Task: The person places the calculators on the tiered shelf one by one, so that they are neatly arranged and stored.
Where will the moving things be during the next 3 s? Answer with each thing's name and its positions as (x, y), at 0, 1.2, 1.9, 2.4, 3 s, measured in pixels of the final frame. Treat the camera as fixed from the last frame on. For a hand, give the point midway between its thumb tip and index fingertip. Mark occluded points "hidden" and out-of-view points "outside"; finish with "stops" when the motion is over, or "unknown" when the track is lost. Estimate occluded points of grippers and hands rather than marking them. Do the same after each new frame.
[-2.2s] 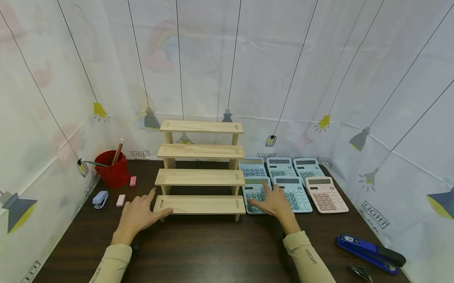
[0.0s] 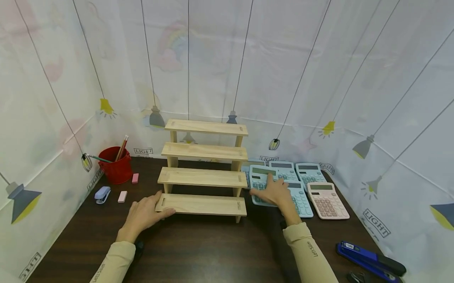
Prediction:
light blue calculator: (264, 185) (261, 141) (251, 128) (242, 127) (236, 126)
right hand: (268, 180) (265, 138) (254, 125) (246, 125) (245, 129)

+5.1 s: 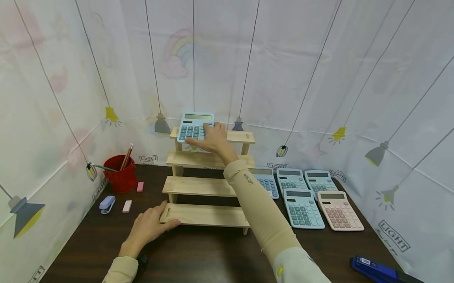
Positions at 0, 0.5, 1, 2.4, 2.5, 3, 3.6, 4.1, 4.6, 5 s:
right hand: (205, 132) (228, 131) (251, 146) (300, 197) (301, 200) (305, 206) (304, 209) stops

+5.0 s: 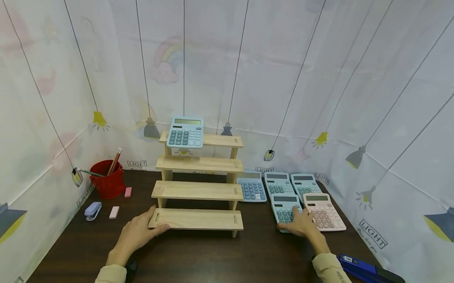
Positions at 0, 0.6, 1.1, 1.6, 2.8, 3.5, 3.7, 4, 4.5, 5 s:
light blue calculator: (287, 212) (287, 205) (281, 187) (272, 168) (247, 142) (235, 138) (232, 138) (227, 136) (221, 135) (220, 135)
right hand: (292, 213) (292, 207) (286, 190) (276, 171) (253, 146) (241, 143) (238, 143) (233, 142) (226, 140) (224, 139)

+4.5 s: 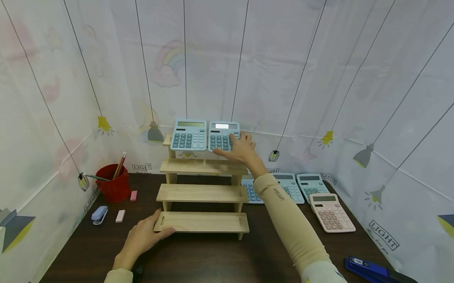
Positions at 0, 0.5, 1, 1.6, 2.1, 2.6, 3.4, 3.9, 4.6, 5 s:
pink calculator: (332, 212) (332, 212) (332, 212) (332, 212) (332, 212) (332, 212) (332, 212) (329, 212) (319, 214) (314, 215)
right hand: (230, 141) (228, 141) (234, 141) (256, 158) (282, 181) (313, 193) (331, 199) (329, 207) (322, 213) (317, 215)

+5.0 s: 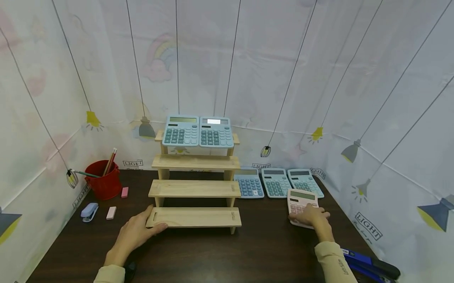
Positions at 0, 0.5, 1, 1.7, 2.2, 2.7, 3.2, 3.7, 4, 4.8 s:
pink calculator: (303, 208) (290, 208) (276, 190) (254, 169) (245, 167) (236, 168) (225, 166) (220, 165) (219, 165) (203, 164)
right hand: (306, 208) (293, 208) (281, 192) (259, 173) (250, 173) (242, 177) (232, 176) (225, 169) (223, 168) (209, 166)

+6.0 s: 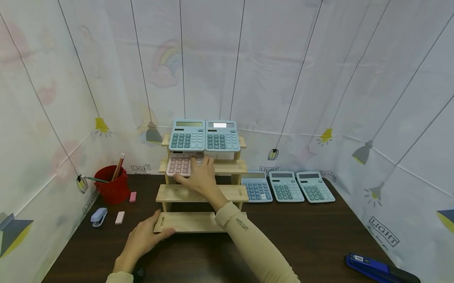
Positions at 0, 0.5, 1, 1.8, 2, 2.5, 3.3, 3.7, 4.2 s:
right hand: (193, 167) (194, 168) (211, 178) (266, 185) (266, 188) (264, 189) (260, 187) (261, 188) (262, 191)

